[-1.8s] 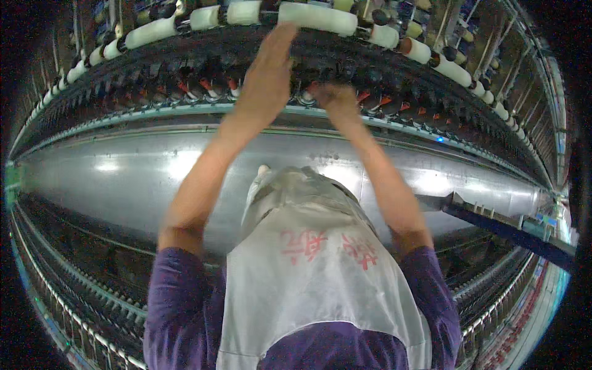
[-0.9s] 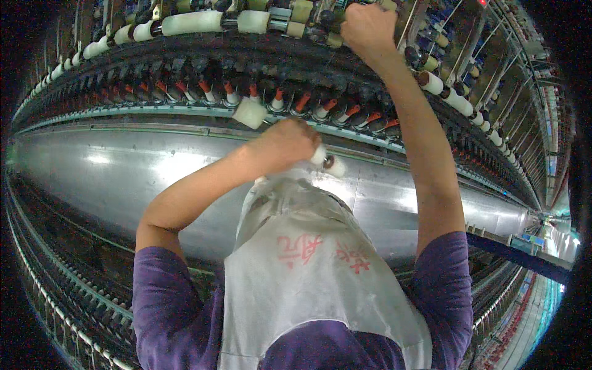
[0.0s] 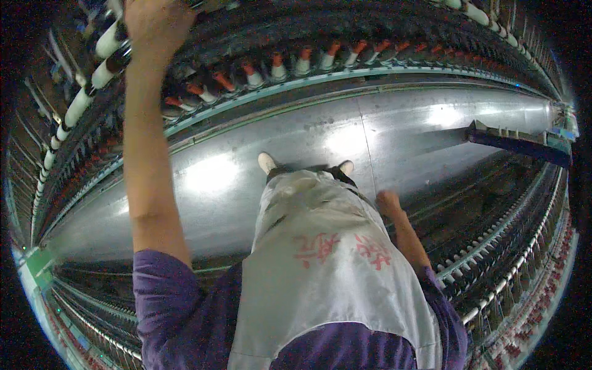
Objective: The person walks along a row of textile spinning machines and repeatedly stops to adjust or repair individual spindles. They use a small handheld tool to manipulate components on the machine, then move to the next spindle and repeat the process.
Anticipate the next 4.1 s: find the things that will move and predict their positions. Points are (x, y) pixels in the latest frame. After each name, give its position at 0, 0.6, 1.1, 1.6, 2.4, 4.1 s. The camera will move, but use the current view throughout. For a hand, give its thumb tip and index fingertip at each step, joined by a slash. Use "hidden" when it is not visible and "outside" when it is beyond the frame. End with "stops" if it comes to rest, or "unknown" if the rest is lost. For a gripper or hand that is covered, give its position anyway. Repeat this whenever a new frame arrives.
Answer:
white three-section clearer roller: (160, 25) (203, 8) hidden hidden hidden hidden
orange bobbin with white yarn: hidden (432, 56) (421, 51) (481, 62) (475, 116) (424, 142)
left hand: outside (387, 114)/(381, 100) (420, 54)/(410, 42) (475, 45)/(468, 39) (463, 79)/(466, 81) (436, 130)/(429, 124)
right hand: (377, 203)/(379, 202) (423, 181)/(424, 181) (434, 206)/(434, 207) (459, 143)/(459, 135) (491, 127)/(487, 128) (477, 103)/(475, 101)

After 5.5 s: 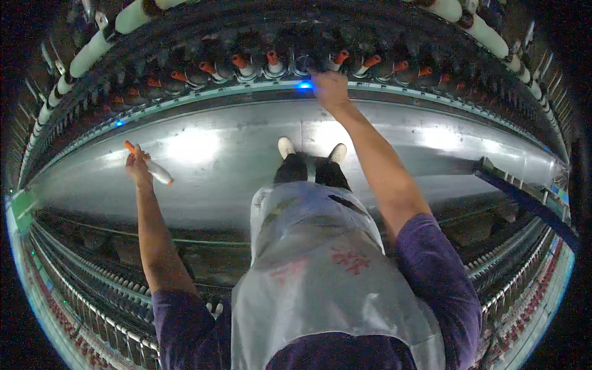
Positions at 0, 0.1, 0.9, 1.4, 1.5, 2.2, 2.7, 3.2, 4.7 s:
orange bobbin with white yarn: (150, 164) (148, 160) (304, 55) (306, 60) stops
left hand: (138, 148)/(143, 151) (134, 144)/(138, 147) (312, 52)/(301, 40) (299, 50)/(294, 35) (296, 33)/(295, 17) (307, 46)/(307, 50) (295, 49)/(295, 50) (309, 48)/(312, 50) (308, 49)/(305, 51)

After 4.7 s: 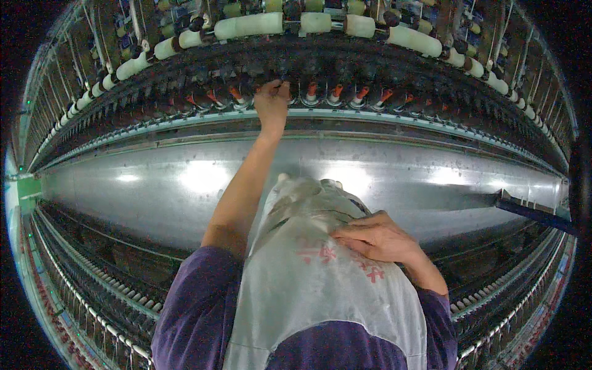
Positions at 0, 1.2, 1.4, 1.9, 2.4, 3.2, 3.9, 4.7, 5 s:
orange bobbin with white yarn: (286, 94) (286, 94) (286, 94) (286, 94) (286, 94) (286, 94) (288, 88) (312, 172) (322, 170)
left hand: (286, 83)/(285, 85) (280, 78)/(283, 81) (278, 77)/(278, 82) (293, 112)/(293, 108) (290, 93)/(285, 91) (291, 121)/(287, 115) (291, 78)/(283, 71) (301, 97)/(321, 109) (314, 115)/(330, 121)
right hand: (348, 240)/(337, 229) (336, 218)/(339, 219) (332, 219)/(334, 218) (326, 217)/(326, 216) (325, 216)/(327, 214) (327, 217)/(329, 216) (369, 220)/(371, 215) (316, 172)/(322, 176) (335, 151)/(339, 152)

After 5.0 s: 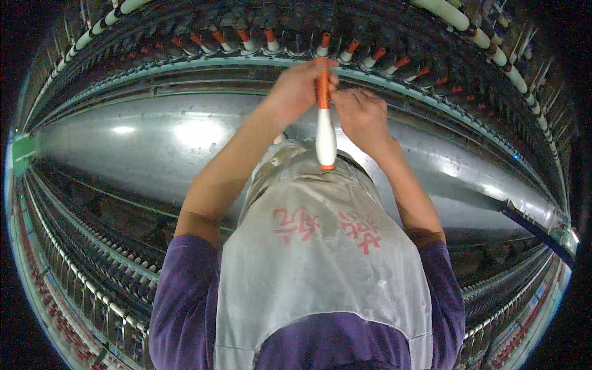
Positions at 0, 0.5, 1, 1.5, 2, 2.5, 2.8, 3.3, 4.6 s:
orange bobbin with white yarn: (324, 116) (237, 105) (152, 148) (165, 100) (279, 30) (300, 40) (294, 39) stops
white three-section clearer roller: outside outside outside outside outside outside outside outside (242, 17)
left hand: (323, 60)/(338, 71) (257, 109)/(250, 102) (150, 129)/(156, 134) (161, 85)/(163, 90) (281, 33)/(282, 27) (305, 39)/(301, 34) (299, 33)/(290, 21) (272, 8)/outside (234, 29)/(262, 5)
right hand: (340, 100)/(344, 103) (368, 93)/(365, 89) (295, 76)/(292, 64) (314, 72)/(309, 66) (324, 49)/(318, 44) outside outside (340, 31)/(334, 27) outside

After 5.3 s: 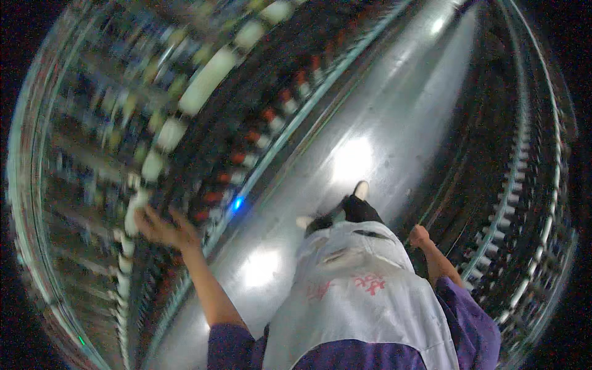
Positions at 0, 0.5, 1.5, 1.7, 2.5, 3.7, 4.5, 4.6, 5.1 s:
orange bobbin with white yarn: hidden hidden hidden hidden outside (443, 3) (431, 2) outside (438, 7)
left hand: (169, 207)/(148, 205) (373, 145)/(368, 136) (424, 7)/(418, 4) (413, 1)/outside outside outside outside outside outside
right hand: (407, 235)/(410, 236) (409, 169)/(411, 170) (456, 150)/(456, 152) (454, 125)/(455, 128) (464, 57)/(463, 57) (447, 2)/(445, 2) (458, 5)/(458, 8) outside/(461, 1) (445, 8)/(443, 8)

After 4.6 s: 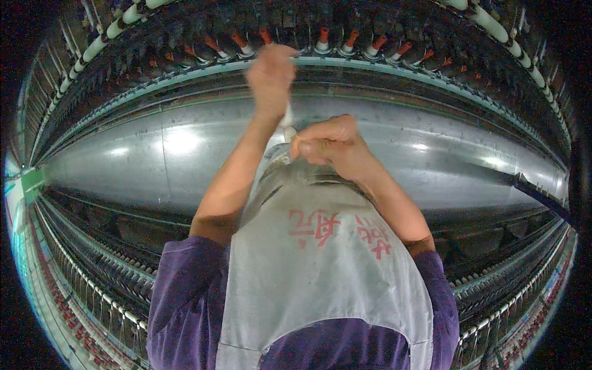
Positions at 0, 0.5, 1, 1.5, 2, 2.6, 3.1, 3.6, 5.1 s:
orange bobbin with white yarn: (284, 106) (294, 114) (294, 92) (272, 91) (298, 120) (230, 111) (168, 153) (177, 126) (302, 37)
left hand: (285, 58)/(293, 61) (279, 56)/(294, 65) (282, 40)/(296, 47) (237, 40)/(250, 41) (293, 66)/(305, 72) (248, 110)/(240, 105) (169, 138)/(173, 142) (172, 112)/(178, 113) (309, 36)/(304, 25)
right hand: (306, 151)/(302, 156) (344, 129)/(345, 127) (314, 108)/(315, 96) (349, 127)/(352, 118) (312, 123)/(309, 119) (360, 75)/(353, 71) (312, 75)/(314, 54) (323, 67)/(316, 54) unknown

